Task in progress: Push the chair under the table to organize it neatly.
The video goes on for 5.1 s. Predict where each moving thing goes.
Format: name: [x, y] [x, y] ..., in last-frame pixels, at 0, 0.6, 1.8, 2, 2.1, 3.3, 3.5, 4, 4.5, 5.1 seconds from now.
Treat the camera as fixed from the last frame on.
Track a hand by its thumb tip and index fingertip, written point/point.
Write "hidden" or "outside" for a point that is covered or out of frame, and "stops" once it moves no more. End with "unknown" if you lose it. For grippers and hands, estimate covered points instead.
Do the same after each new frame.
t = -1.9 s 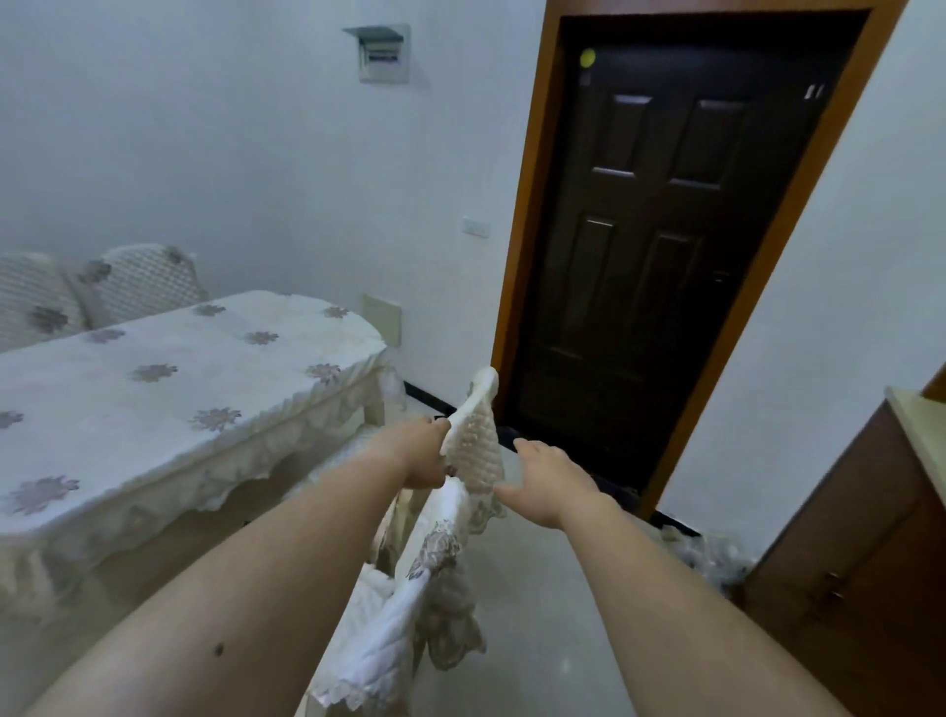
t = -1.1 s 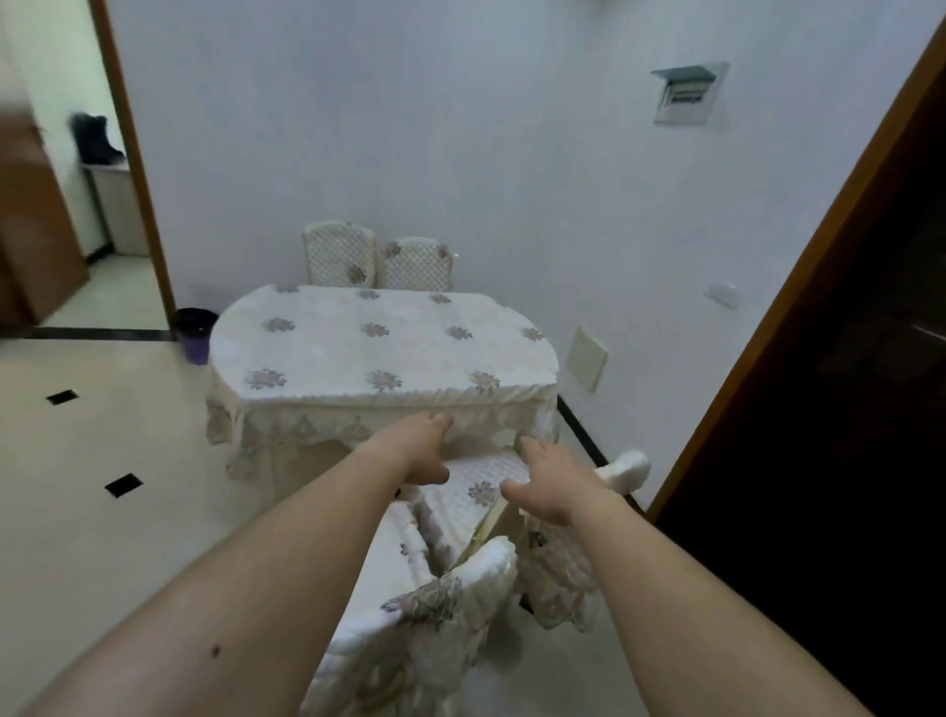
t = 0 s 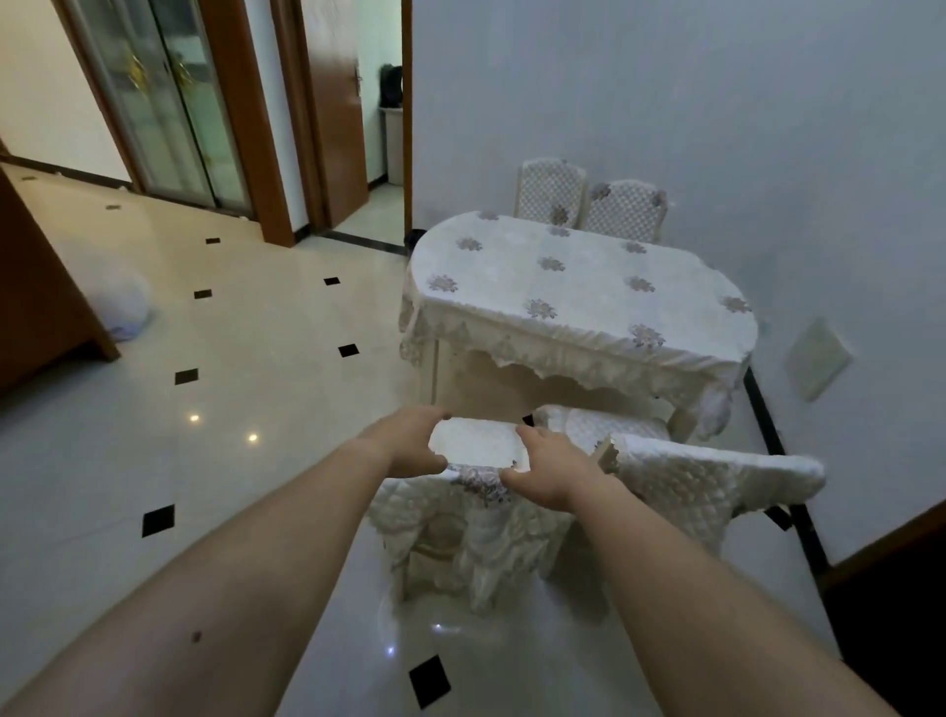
chair with white quilted cover: [470, 500] [464, 493] [465, 476] [463, 467] [464, 463] [469, 431] [470, 424] [475, 408] [485, 385] [497, 356]
left hand: [443, 457]/[446, 409] [431, 489]/[432, 451] [434, 456]/[439, 434] [428, 444]/[435, 423] [428, 439]/[435, 418] [431, 399]/[444, 387] [434, 393]/[446, 379] [445, 372]/[455, 356] [461, 348]/[469, 335] [477, 321]/[482, 311]
right hand: [501, 468]/[520, 422] [485, 491]/[495, 456] [488, 460]/[498, 457] [483, 449]/[493, 441] [482, 444]/[492, 436] [479, 410]/[495, 396] [481, 404]/[496, 390] [487, 381]/[500, 370] [503, 356]/[511, 353] [517, 326]/[520, 322]

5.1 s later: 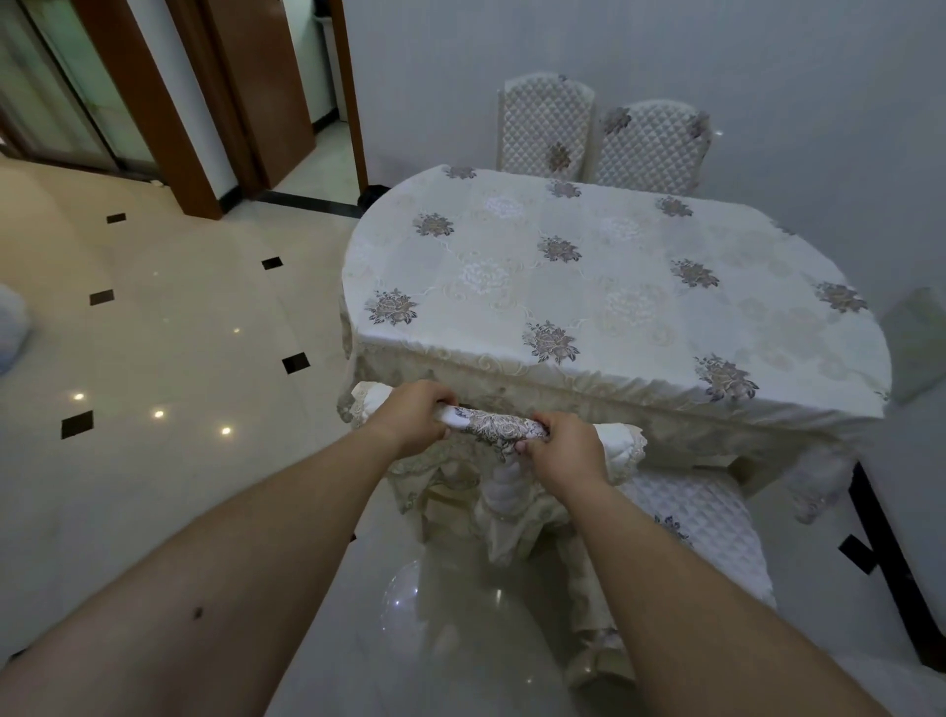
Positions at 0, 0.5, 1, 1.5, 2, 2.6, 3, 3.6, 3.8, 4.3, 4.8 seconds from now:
chair with white quilted cover: [488, 455] [487, 422] [493, 402] [491, 404] [491, 400] [494, 420] stops
left hand: [445, 432]/[453, 405] [444, 382]/[452, 358] [450, 356]/[461, 337] [450, 357]/[458, 336] [463, 354]/[465, 311] [497, 437]/[498, 352] [603, 680]/[598, 498] outside outside outside outside
right hand: [523, 440]/[529, 425] [516, 388]/[519, 371] [518, 362]/[527, 345] [512, 364]/[528, 341] [530, 371]/[551, 347] [620, 448]/[635, 372] [782, 709]/[775, 586] outside outside outside outside

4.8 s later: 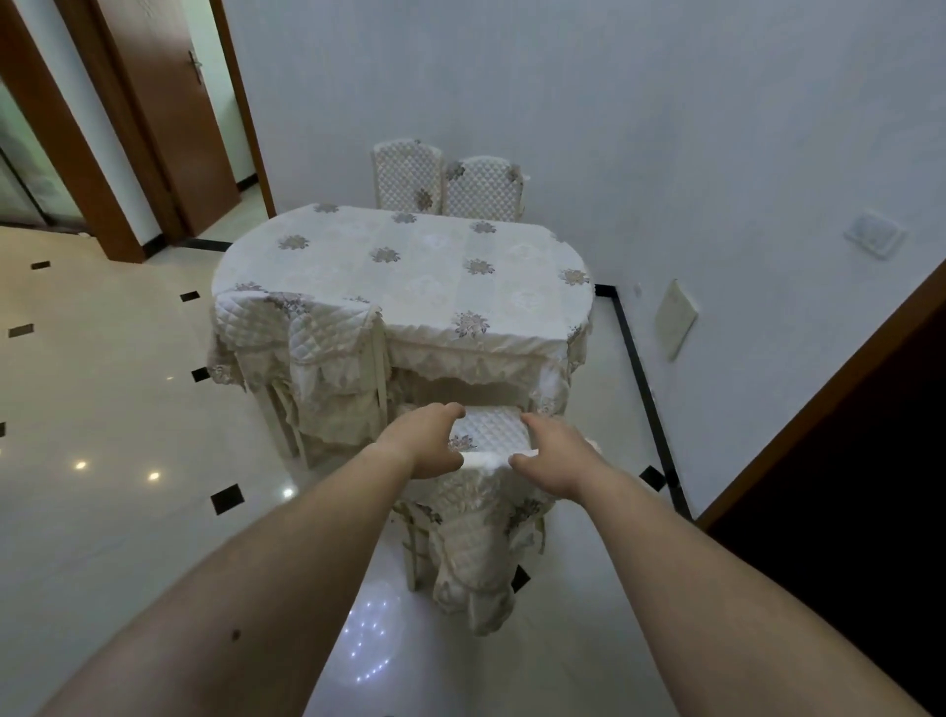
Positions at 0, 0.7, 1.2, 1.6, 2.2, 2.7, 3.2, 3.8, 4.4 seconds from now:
chair with white quilted cover: [480, 500] [479, 486] [479, 473] [472, 457] [473, 420] [470, 390] [461, 363] [453, 343] [461, 332]
left hand: [459, 454]/[462, 405] [445, 476]/[449, 449] [447, 468]/[451, 451] [436, 450]/[443, 437] [437, 410]/[441, 405] [438, 380]/[443, 376] [431, 351]/[438, 349] [430, 332]/[438, 329] [436, 321]/[444, 317]
right hand: [512, 455]/[527, 413] [517, 476]/[524, 446] [524, 465]/[525, 456] [513, 444]/[515, 436] [508, 406]/[507, 400] [507, 378]/[502, 374] [493, 355]/[493, 354] [484, 333]/[485, 331] [491, 321]/[488, 320]

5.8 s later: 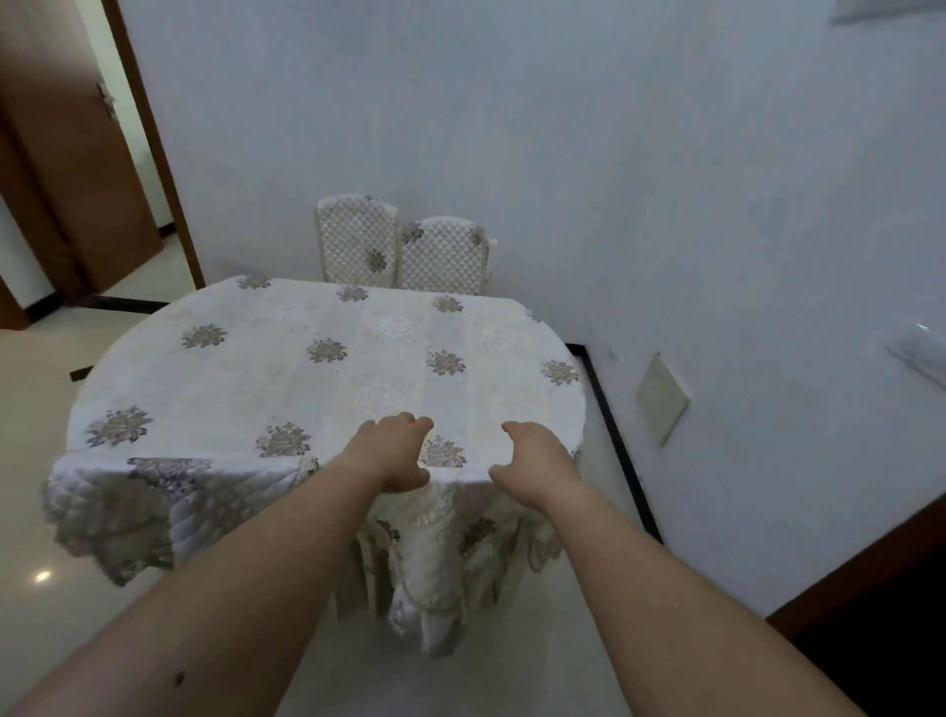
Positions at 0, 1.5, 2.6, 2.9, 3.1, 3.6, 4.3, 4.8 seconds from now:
left hand: [425, 468]/[427, 423] [736, 470]/[728, 415] [694, 324]/[690, 299] [676, 307]/[670, 283] [663, 296]/[656, 274] [648, 261]/[637, 242] [606, 230]/[595, 213] [573, 218]/[563, 205]
right hand: [496, 465]/[507, 422] [838, 490]/[827, 442] [752, 330]/[752, 313] [721, 311]/[720, 293] [704, 297]/[701, 282] [683, 258]/[678, 245] [632, 229]/[627, 217] [591, 214]/[586, 204]

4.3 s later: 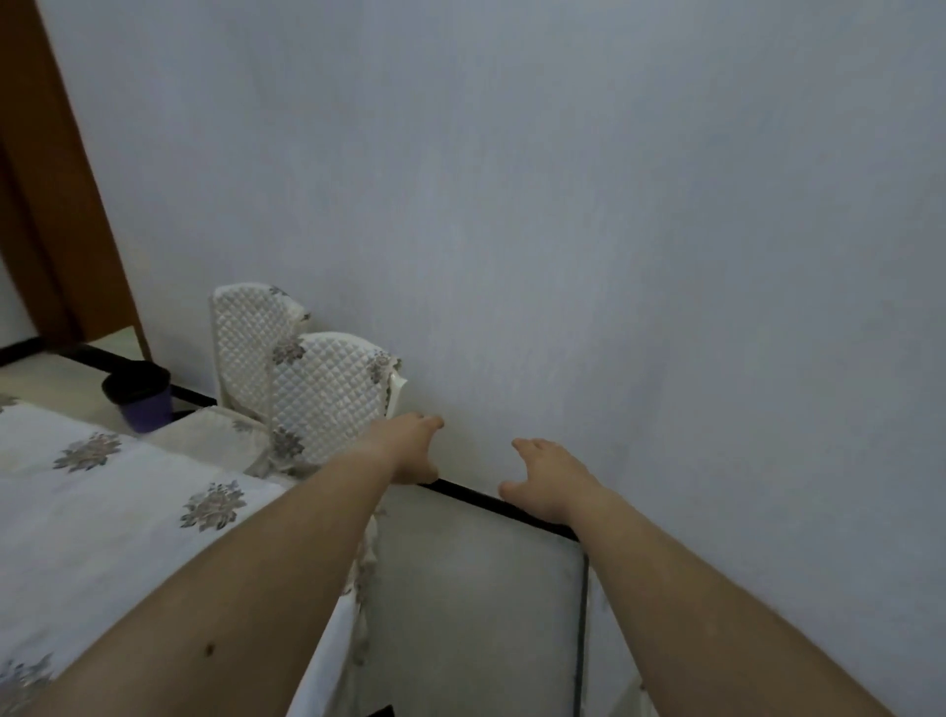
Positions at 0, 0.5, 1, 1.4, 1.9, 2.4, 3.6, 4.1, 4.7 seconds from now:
chair with white quilted cover: [328, 402] [328, 402] [328, 402] [328, 402] [328, 402] [328, 402] [334, 383] [335, 380] [323, 385]
left hand: [436, 471]/[441, 417] [430, 402]/[432, 368] [428, 366]/[420, 345] [438, 338]/[424, 325] [399, 325]/[379, 307] [365, 317]/[342, 311] [378, 334]/[362, 336] [369, 341]/[358, 339] [359, 355]/[345, 350]
right hand: [499, 484]/[519, 437] [470, 401]/[484, 372] [461, 359]/[463, 339] [463, 331]/[459, 313] [420, 310]/[412, 296] [378, 296]/[363, 287] [352, 330]/[327, 333] [344, 334]/[325, 336] [330, 346]/[309, 349]

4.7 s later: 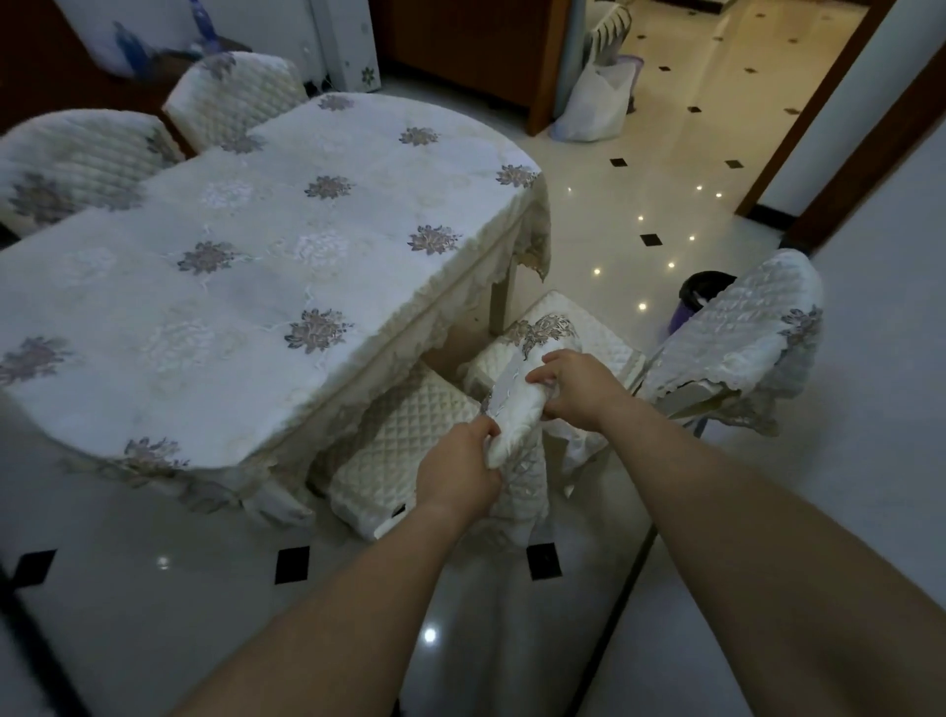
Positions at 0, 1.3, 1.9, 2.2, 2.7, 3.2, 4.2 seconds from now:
chair with white quilted cover: [480, 421] [411, 388] [405, 396] [411, 391] [437, 320] stops
chair with white quilted cover: [702, 355] [702, 355] [702, 355] [702, 355] [702, 355] [702, 355] [726, 343]
left hand: [491, 466]/[501, 434] [362, 376]/[375, 347] [359, 383]/[372, 356] [389, 364]/[380, 343] [489, 262]/[478, 238] [573, 224]/[561, 195] [792, 274]/[770, 251]
right hand: [540, 413]/[527, 376] [416, 334]/[408, 306] [428, 326]/[418, 313] [436, 328]/[419, 307] [532, 248]/[527, 239] [639, 216]/[636, 188] [840, 284]/[844, 245]

